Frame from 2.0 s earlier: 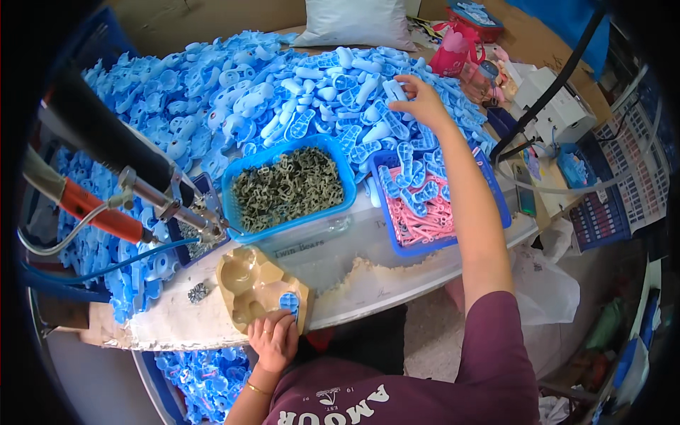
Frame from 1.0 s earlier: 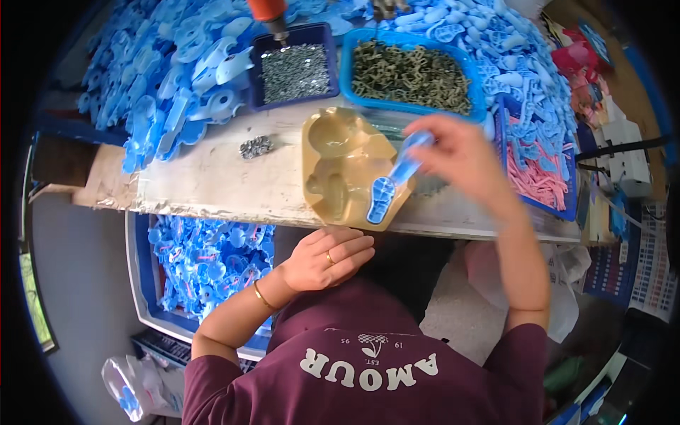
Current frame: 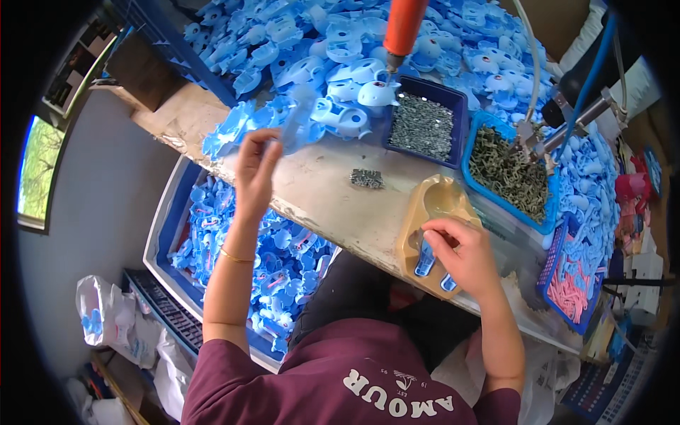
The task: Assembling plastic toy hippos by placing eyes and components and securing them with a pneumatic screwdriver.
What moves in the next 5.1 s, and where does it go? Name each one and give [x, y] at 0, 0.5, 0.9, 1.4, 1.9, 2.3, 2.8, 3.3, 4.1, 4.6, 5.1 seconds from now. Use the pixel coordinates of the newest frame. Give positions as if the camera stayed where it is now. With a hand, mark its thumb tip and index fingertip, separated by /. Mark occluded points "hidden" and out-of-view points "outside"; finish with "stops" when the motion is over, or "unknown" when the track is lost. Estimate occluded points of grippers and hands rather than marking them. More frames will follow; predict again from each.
blue hippo body shell: [295, 122] [418, 224] [447, 237] stops
small olive plastic clip: hidden hidden hidden hidden hidden hidden [524, 185] [488, 217] [462, 250] [467, 249] [460, 248]
pink plastic lever with ring: hidden hidden hidden hidden hidden hidden hidden hidden [570, 294] [495, 268] [477, 257]
left hand: [277, 146]/[276, 135] [394, 270]/[414, 258] [423, 271]/[443, 222] [444, 274]/[465, 231] [438, 271]/[463, 233] [441, 272]/[460, 234] [441, 270]/[461, 233] [473, 226]/[480, 203] [457, 242]/[456, 237] [466, 237]/[462, 238] [460, 239]/[456, 239]
right hand: [429, 234]/[426, 226] [432, 277]/[444, 213] [455, 280]/[469, 233] [458, 279]/[474, 243] [519, 198]/[521, 191] [504, 184]/[506, 181] [524, 174]/[520, 167] [486, 222]/[487, 208] [569, 298]/[570, 293] [493, 276]/[491, 266] [477, 267]/[474, 259]

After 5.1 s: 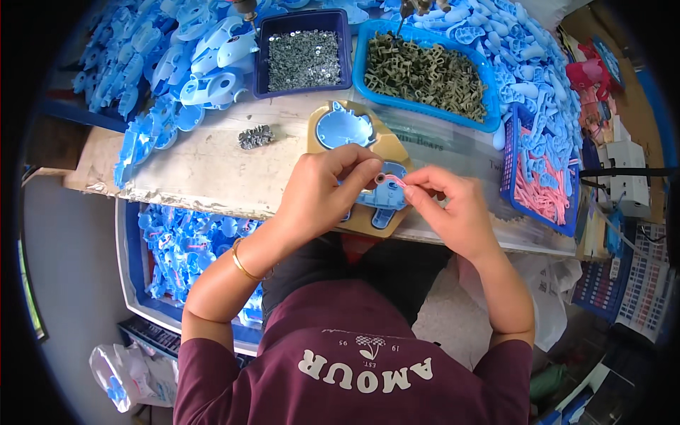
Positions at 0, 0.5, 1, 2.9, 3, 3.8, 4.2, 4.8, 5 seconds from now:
orange electric screwdriver: [245, 6] [245, 6] [245, 6] outside outside [451, 27] [459, 49] [469, 86] [474, 93]
small olive plastic clip: [377, 175] [364, 185] [344, 173] [315, 169] [315, 169] hidden hidden hidden hidden
pink plastic lever with ring: [395, 181] [370, 180] [348, 180] [378, 183] stops
left hand: [373, 165]/[372, 166] [341, 148]/[349, 137] [326, 171]/[335, 154] [304, 81]/[299, 77] [300, 80]/[298, 75] [373, 163]/[364, 148] [389, 187]/[375, 168] [379, 203]/[376, 183] [379, 203]/[376, 182]
right hand: [409, 191]/[404, 182] [376, 185]/[376, 175] [358, 184]/[359, 177] outside [312, 19]/outside [352, 71]/[358, 27] [374, 99]/[370, 58] [407, 122]/[401, 95] [402, 130]/[406, 102]

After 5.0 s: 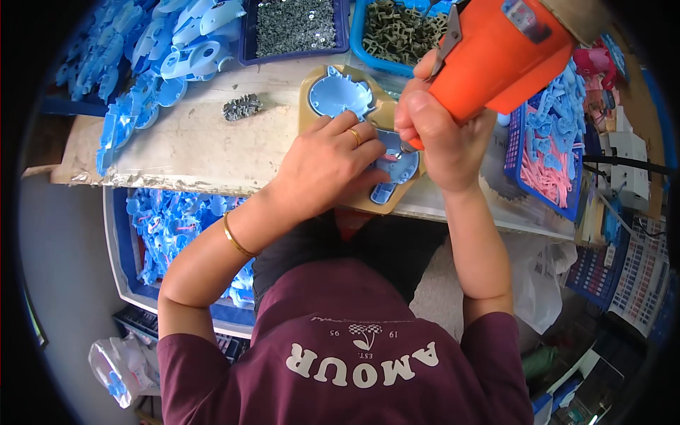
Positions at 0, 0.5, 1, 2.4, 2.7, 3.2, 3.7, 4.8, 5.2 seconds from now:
orange electric screwdriver: [489, 62] [428, 11] outside stops
black and silver pneumatic screwdriver: hidden hidden outside [462, 5] outside hidden hidden hidden hidden
blue ribbed toy leg: [381, 193] [381, 193] [381, 193] [381, 193] [307, 255] hidden hidden hidden hidden
blue toy leg: [339, 186] [339, 186] [339, 186] hidden [245, 246] hidden hidden hidden hidden
blue hippo body shell: [361, 133] [361, 133] [361, 133] [361, 133] [312, 190] hidden hidden hidden hidden
pink plastic lever with ring: [389, 157] [389, 157] [389, 157] [389, 157] [312, 200] hidden hidden hidden hidden
blue ribbed toy leg: hidden hidden hidden hidden hidden [564, 95] [436, 185] [384, 189] [384, 189]
blue toy leg: hidden hidden hidden hidden hidden hidden hidden [428, 129] [325, 171]
left hand: [378, 176]/[375, 153] [366, 169]/[367, 147] [339, 178]/[348, 158] [342, 181]/[351, 161] [242, 231]/[241, 214] [230, 228]/[234, 184] [412, 211]/[451, 198] [374, 223]/[388, 186] [173, 151]/[159, 132]
right hand: [410, 93]/[413, 64] [400, 7]/outside unknown

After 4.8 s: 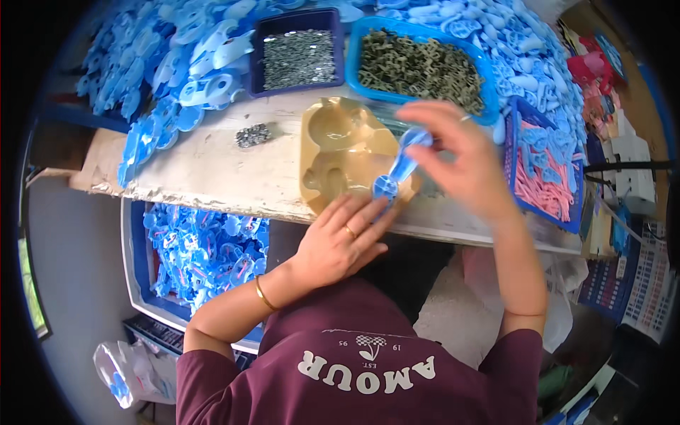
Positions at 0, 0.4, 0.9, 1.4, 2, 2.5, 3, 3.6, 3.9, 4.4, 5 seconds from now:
blue toy leg: [409, 154] [337, 191] [336, 205] stops
blue hippo body shell: hidden [155, 136] [211, 149] [359, 162] [360, 162] [355, 159] stops
small olive plastic clip: hidden hidden hidden hidden hidden hidden [459, 71] [392, 173] [385, 182] [385, 185] [401, 170]
pink plastic lever with ring: hidden hidden hidden hidden hidden hidden hidden hidden hidden [536, 186] [416, 179]
left hand: [375, 244]/[387, 209] [193, 171]/[181, 153] [206, 199]/[216, 182] [337, 205]/[355, 171] [368, 201]/[366, 148] [367, 202]/[367, 152] [366, 202]/[365, 151] [398, 183]/[401, 164] [386, 184]/[391, 180] [391, 192]/[394, 188] [398, 153]/[404, 158]
right hand: [424, 139]/[411, 123] [352, 180]/[346, 159] [398, 139]/[394, 132] [399, 213]/[396, 161] [393, 206]/[395, 161] [451, 86]/[450, 78] [457, 66]/[454, 70] [457, 177]/[458, 168] [552, 192]/[554, 188] [533, 201]/[537, 196] [421, 193]/[421, 183]

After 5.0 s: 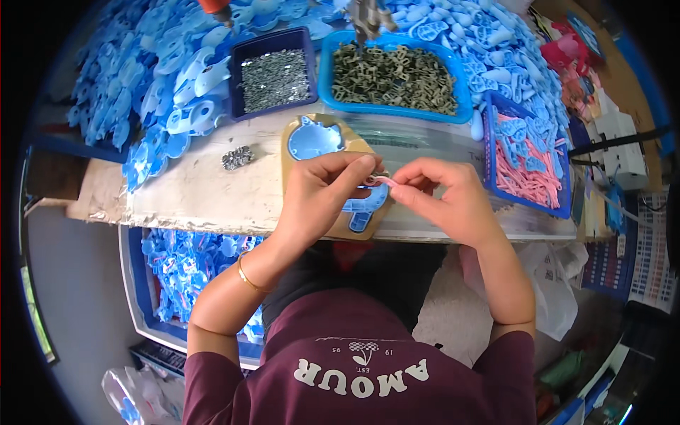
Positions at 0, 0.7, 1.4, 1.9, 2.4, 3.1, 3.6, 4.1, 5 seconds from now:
orange electric screwdriver: [216, 6] [216, 6] [216, 6] [216, 6] [216, 6] [227, 22] [255, 19] [323, 16] [383, 47]
small olive plastic clip: [374, 175] [358, 185] [322, 181] hidden hidden [311, 182] [311, 182] hidden hidden
pink plastic lever with ring: [388, 182] [366, 191] [325, 187] [341, 188] [340, 185] [347, 186] stops
left hand: [367, 160]/[376, 163] [349, 172]/[363, 173] [291, 169]/[295, 158] [315, 210]/[321, 189] [314, 209]/[320, 187] [266, 112]/[263, 103] [272, 90]/[276, 83] [330, 170]/[320, 162] [359, 208]/[355, 193]
right hand: [395, 195]/[394, 186] [371, 199]/[368, 188] [333, 190]/[333, 183] [368, 197]/[369, 188] [361, 189]/[364, 180] [223, 15]/outside [251, 35]/[257, 1] [273, 45]/[284, 33] [329, 85]/[313, 60]

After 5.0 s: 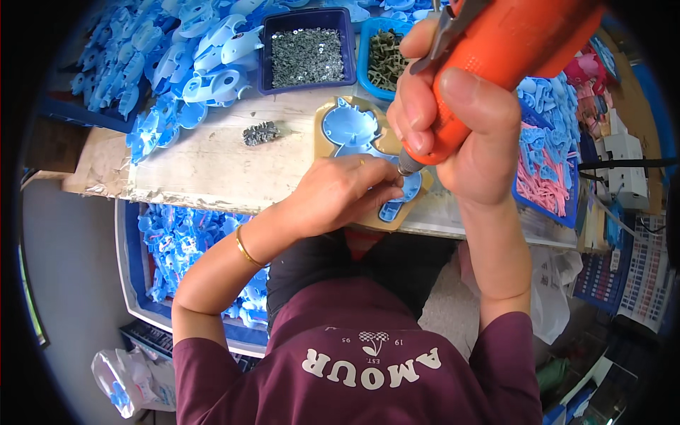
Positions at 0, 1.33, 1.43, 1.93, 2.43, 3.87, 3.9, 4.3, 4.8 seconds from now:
orange electric screwdriver: [499, 58] [468, 87] [465, 82] [378, 16] hidden hidden hidden hidden hidden
blue toy leg: hidden hidden hidden hidden hidden hidden hidden [541, 91] [421, 168]
left hand: [396, 199]/[392, 183] [385, 204]/[386, 179] [385, 204]/[386, 179] [350, 184]/[355, 164] [348, 200]/[356, 176] [346, 198]/[354, 187] [345, 197]/[352, 189] [185, 281]/[176, 248] [392, 204]/[408, 149]
right hand: [429, 74]/[397, 44] [401, 114]/[408, 105] [401, 109]/[409, 100] outside unknown

